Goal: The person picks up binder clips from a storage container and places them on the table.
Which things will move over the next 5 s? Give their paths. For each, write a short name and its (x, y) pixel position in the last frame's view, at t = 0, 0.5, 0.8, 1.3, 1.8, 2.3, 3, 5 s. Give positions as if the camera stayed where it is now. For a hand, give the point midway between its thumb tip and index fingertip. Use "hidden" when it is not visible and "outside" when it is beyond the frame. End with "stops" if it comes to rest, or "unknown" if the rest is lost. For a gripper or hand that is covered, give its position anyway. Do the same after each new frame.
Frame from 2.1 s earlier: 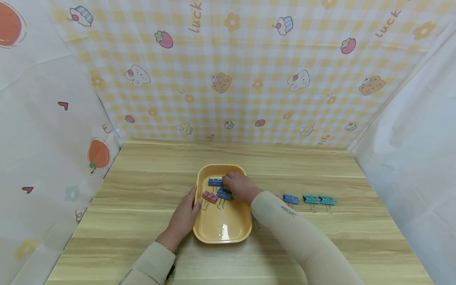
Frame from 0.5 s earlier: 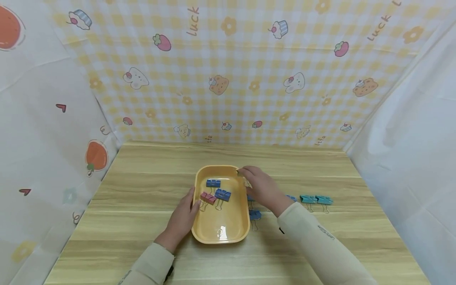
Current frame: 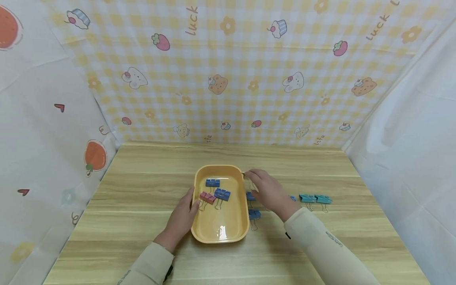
yellow binder clip: (247, 176) (252, 182) (255, 187) (260, 193) (264, 199) (268, 206) (269, 211) (267, 215)
right hand: (246, 183) (251, 189) (254, 193) (260, 201) (265, 207) (268, 215) (269, 219) (266, 223)

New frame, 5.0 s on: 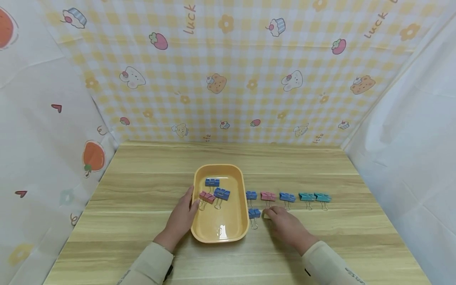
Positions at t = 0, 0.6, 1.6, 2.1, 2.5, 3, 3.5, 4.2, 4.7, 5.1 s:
right hand: (266, 222) (265, 222) (264, 221) (263, 216) (255, 204) (240, 199) (225, 197) (216, 199) stops

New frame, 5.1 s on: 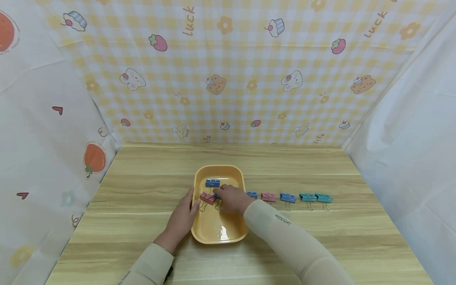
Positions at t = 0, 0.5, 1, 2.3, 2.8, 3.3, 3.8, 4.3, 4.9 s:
blue binder clip: (219, 196) (219, 196) (219, 196) (222, 195) (224, 191) (230, 188) (240, 187) (250, 188) (264, 191)
right hand: (215, 201) (215, 200) (214, 203) (216, 200) (218, 193) (225, 190) (234, 189) (243, 189) (256, 193)

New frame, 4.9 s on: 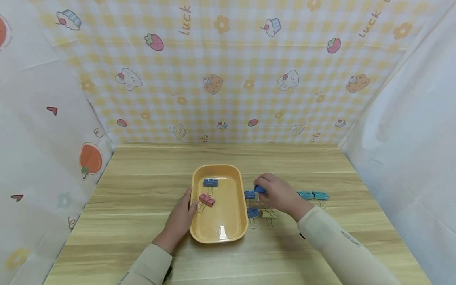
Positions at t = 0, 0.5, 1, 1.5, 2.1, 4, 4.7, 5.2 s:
blue binder clip: (261, 190) (277, 197) (284, 205) (288, 212) (291, 220) stops
right hand: (254, 191) (270, 198) (278, 207) (283, 215) (286, 222) (284, 221) stops

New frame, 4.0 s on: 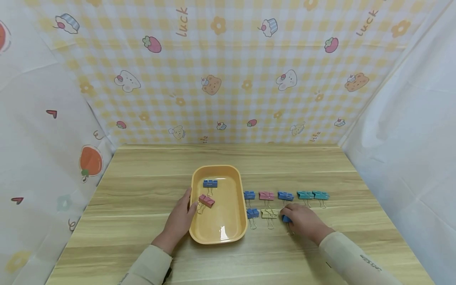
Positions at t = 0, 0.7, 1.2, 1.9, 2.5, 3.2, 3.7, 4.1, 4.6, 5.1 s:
right hand: (283, 221) (283, 222) (281, 221) (262, 207) (243, 199) (221, 199) (209, 199) (204, 202) (201, 204) (196, 205)

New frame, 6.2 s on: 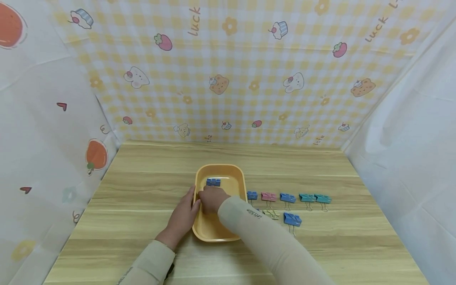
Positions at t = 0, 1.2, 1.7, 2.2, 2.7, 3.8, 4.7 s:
pink binder clip: hidden hidden hidden (209, 195) (214, 189) (254, 187) (283, 193)
right hand: (201, 205) (204, 208) (205, 202) (206, 201) (211, 193) (248, 188) (278, 195)

